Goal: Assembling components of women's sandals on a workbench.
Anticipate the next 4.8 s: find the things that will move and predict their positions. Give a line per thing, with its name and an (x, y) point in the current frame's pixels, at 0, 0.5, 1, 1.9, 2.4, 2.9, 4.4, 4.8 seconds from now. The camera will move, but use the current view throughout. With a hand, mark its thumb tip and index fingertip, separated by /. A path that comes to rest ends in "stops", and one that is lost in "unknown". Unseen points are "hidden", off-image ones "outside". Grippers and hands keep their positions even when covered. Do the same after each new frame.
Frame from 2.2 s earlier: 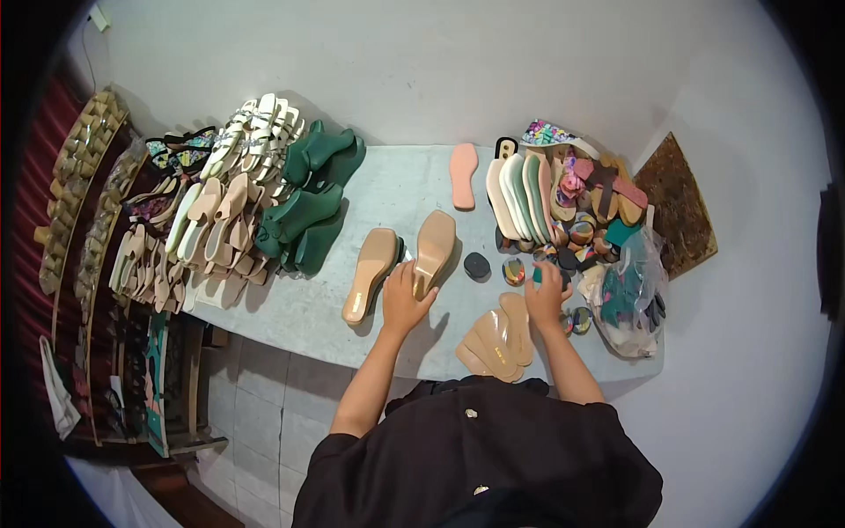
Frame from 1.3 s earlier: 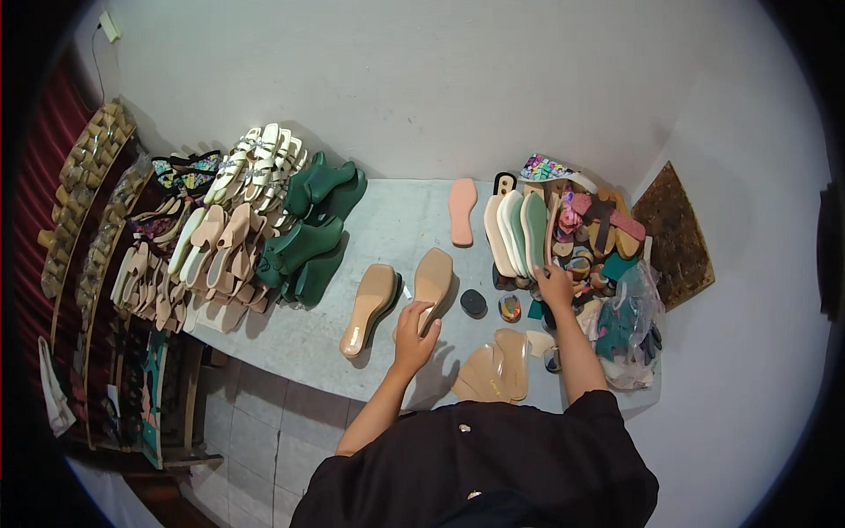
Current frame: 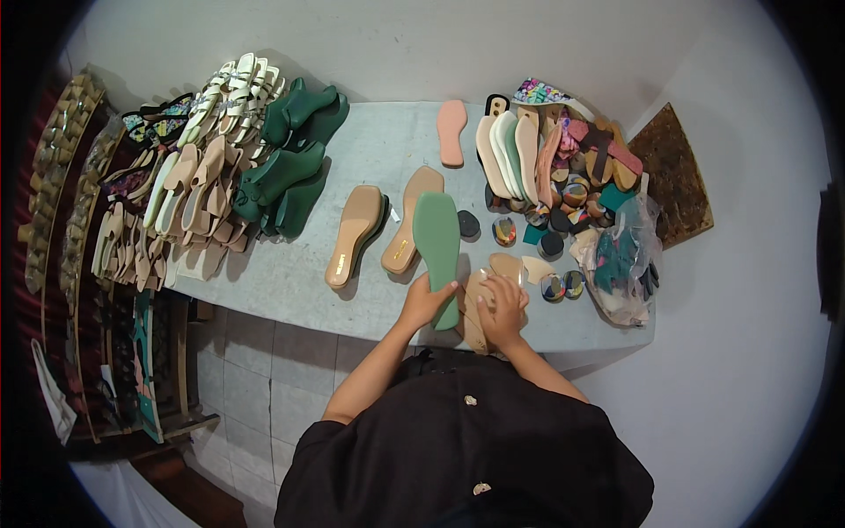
mint green insole: (438, 255) (435, 285) (434, 267) stops
tan insole liner with gold logo: (508, 271) (508, 271) (508, 271) (523, 278) (514, 268) (513, 271) (510, 270) (449, 287)
left hand: (455, 284)/(446, 273) (440, 311)/(424, 288) (473, 298)/(476, 277) (498, 266)/(497, 276) (495, 270)/(495, 280) (500, 273)/(498, 280) (503, 294)/(503, 256) (449, 291)/(454, 278)
right hand: (479, 302)/(483, 286) (497, 296)/(507, 276) (513, 280)/(519, 263) (524, 276)/(526, 271) (499, 281)/(510, 275) (505, 280)/(508, 279) (532, 273)/(529, 272) (458, 295)/(466, 271)

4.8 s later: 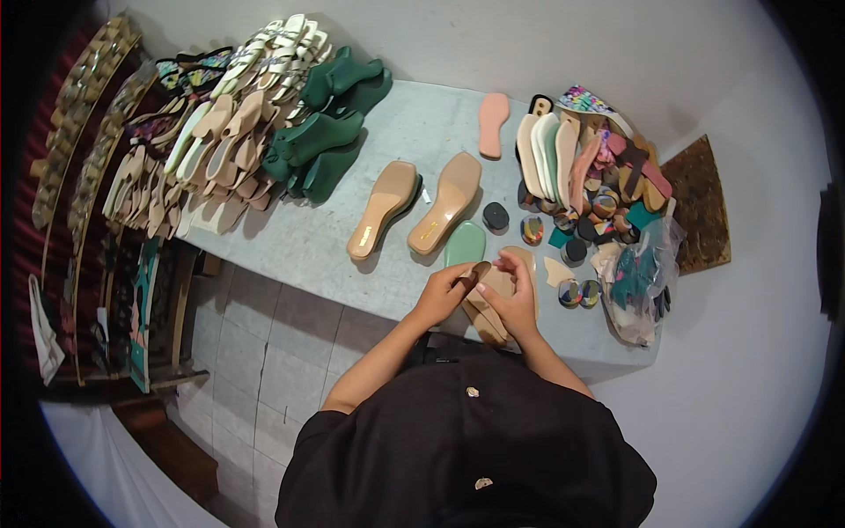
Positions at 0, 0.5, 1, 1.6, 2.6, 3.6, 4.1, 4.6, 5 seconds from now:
mint green insole: (462, 252) (462, 252) (462, 252) (462, 252) (462, 252) (470, 208) (457, 188) stops
tan insole liner with gold logo: (479, 275) (459, 273) (447, 278) (450, 285) (448, 284) (460, 229) (449, 203) (439, 215) (439, 215)
left hand: (472, 279)/(479, 268) (446, 288)/(447, 281) (431, 298)/(425, 290) (437, 304)/(422, 290) (444, 318)/(454, 298) (452, 278)/(457, 249) (440, 242)/(445, 211) (449, 239)/(440, 205) (451, 238)/(444, 212)
right hand: (482, 285)/(493, 262) (480, 259)/(481, 255) (469, 257)/(471, 256) (472, 267)/(476, 267) (454, 279)/(451, 257) (531, 262)/(543, 247) (537, 248)/(548, 233) (562, 202)/(577, 183) (576, 190)/(582, 188)

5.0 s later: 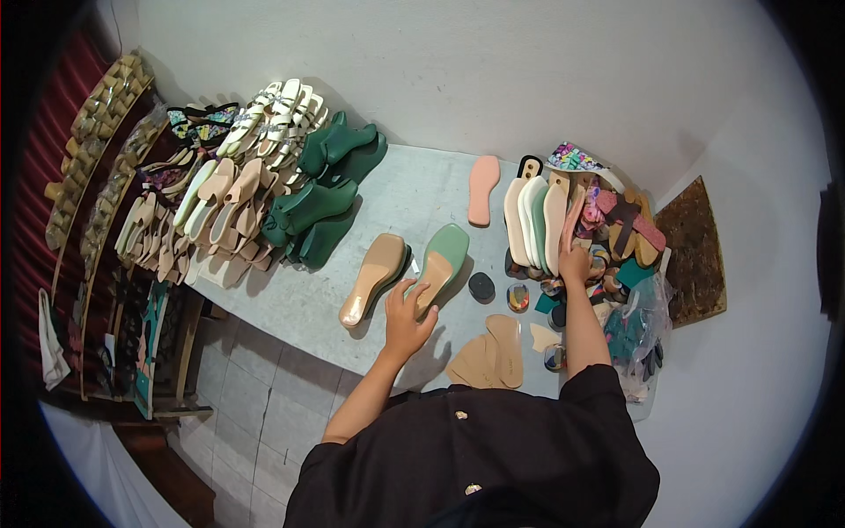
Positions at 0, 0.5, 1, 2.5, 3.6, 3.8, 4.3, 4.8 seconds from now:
pink insole: (572, 222) (507, 235) (442, 311) (440, 340) stops
tan insole liner with gold logo: hidden hidden hidden (485, 362) (507, 350) (507, 351) (495, 323) (493, 359)
left hand: (434, 310)/(427, 286) (469, 303)/(475, 285) (439, 339)/(442, 328) (478, 369)/(486, 346) (502, 350)/(510, 346) (500, 344)/(506, 340) (475, 307)/(475, 299) (468, 355)/(473, 349)
right hand: (567, 250)/(574, 247) (510, 292)/(518, 274) (469, 356)/(471, 335) (504, 358)/(519, 344) (521, 357)/(522, 348) (522, 360)/(514, 352) (514, 362)/(517, 352) (513, 344)/(513, 338)

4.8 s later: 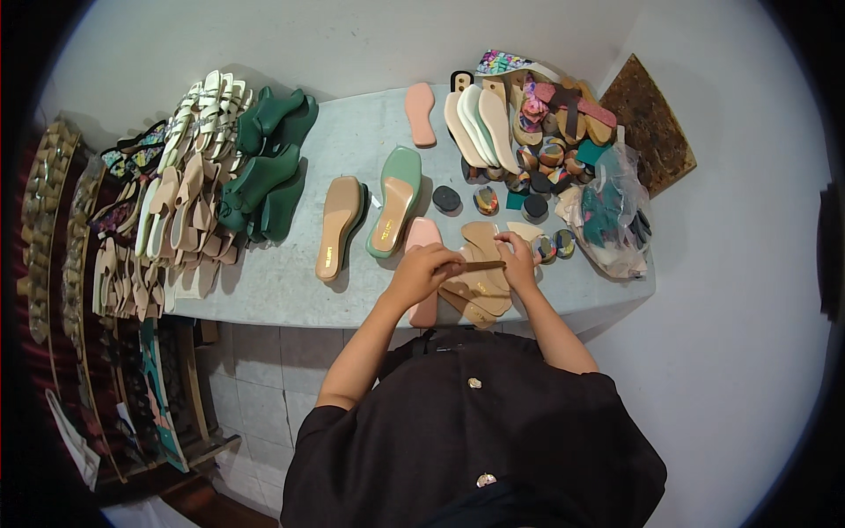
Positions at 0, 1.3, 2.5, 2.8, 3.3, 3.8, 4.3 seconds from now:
pink insole: (422, 248) (422, 248) (422, 248) (422, 248) (422, 248) (421, 255) (404, 206)
tan insole liner with gold logo: (481, 265) (437, 251) (429, 288) (428, 289) (426, 284) (432, 276) (406, 228)
left hand: (454, 267)/(457, 259) (426, 294)/(419, 290) (425, 318)/(418, 323) (422, 317)/(415, 303) (440, 318)/(435, 291) (441, 310)/(418, 274) (411, 269)/(389, 228)
right hand: (496, 247)/(494, 242) (436, 264)/(432, 262) (434, 275)/(442, 267) (434, 273)/(433, 253) (432, 277)/(421, 256) (447, 249)/(449, 229) (486, 234)/(493, 220)

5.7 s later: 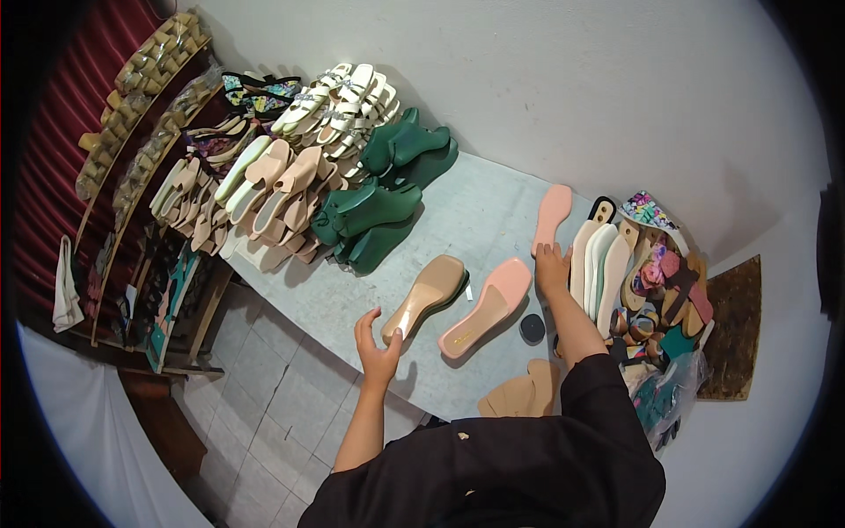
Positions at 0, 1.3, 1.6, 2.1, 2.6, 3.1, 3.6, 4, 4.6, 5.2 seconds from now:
pink insole: (551, 219) (476, 384) (471, 380) (478, 371) stops
tan insole liner with gold logo: hidden (520, 399) (522, 395) (526, 394) (483, 385) (475, 385) stops
left hand: (399, 334)/(381, 313) (466, 399)/(464, 397) (463, 398)/(455, 384) (471, 403)/(474, 384) (446, 395)/(459, 384) (452, 403)/(459, 390) (457, 414)/(459, 391) (457, 410)/(460, 380) (459, 413)/(466, 387) (458, 410)/(465, 385)
right hand: (543, 261)/(540, 252) (528, 416)/(535, 403) (520, 405)/(531, 399) (525, 400)/(532, 398) (483, 385)/(488, 385) (477, 385)/(486, 382) (480, 385)/(490, 386) (480, 386)/(495, 378) (480, 373)/(488, 350) (473, 410)/(474, 390)

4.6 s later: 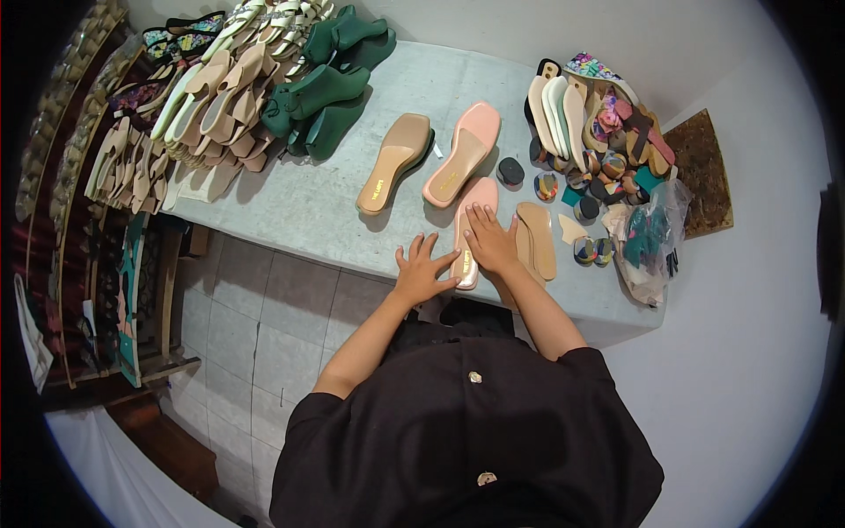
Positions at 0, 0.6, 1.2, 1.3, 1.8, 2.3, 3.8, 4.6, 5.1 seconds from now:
pink insole: (473, 211) (473, 211) (481, 219) (486, 217) (404, 142) (397, 150) (394, 156) stops
tan insole liner with gold logo: (466, 251) (466, 251) (473, 235) (478, 235) (392, 169) (386, 170) (382, 177) stops
cream insole: (574, 125) (574, 125) (574, 125) (574, 125) (574, 125) (574, 125) (574, 125) (578, 157) (491, 226)
left hand: (458, 285)/(457, 255) (457, 281)/(455, 253) (477, 266)/(459, 221) (477, 265)/(462, 219) (397, 209)/(372, 161) (387, 201)/(368, 154) (507, 249)/(503, 222) (501, 250)/(497, 229) (480, 243)/(474, 237)
right hand: (468, 236)/(469, 212) (473, 277)/(467, 255) (518, 260)/(524, 243) (523, 261)/(531, 243) (543, 253)/(564, 235) (537, 250)/(557, 230) (555, 195)/(570, 176) (587, 201)/(590, 186) (504, 284)/(498, 272)

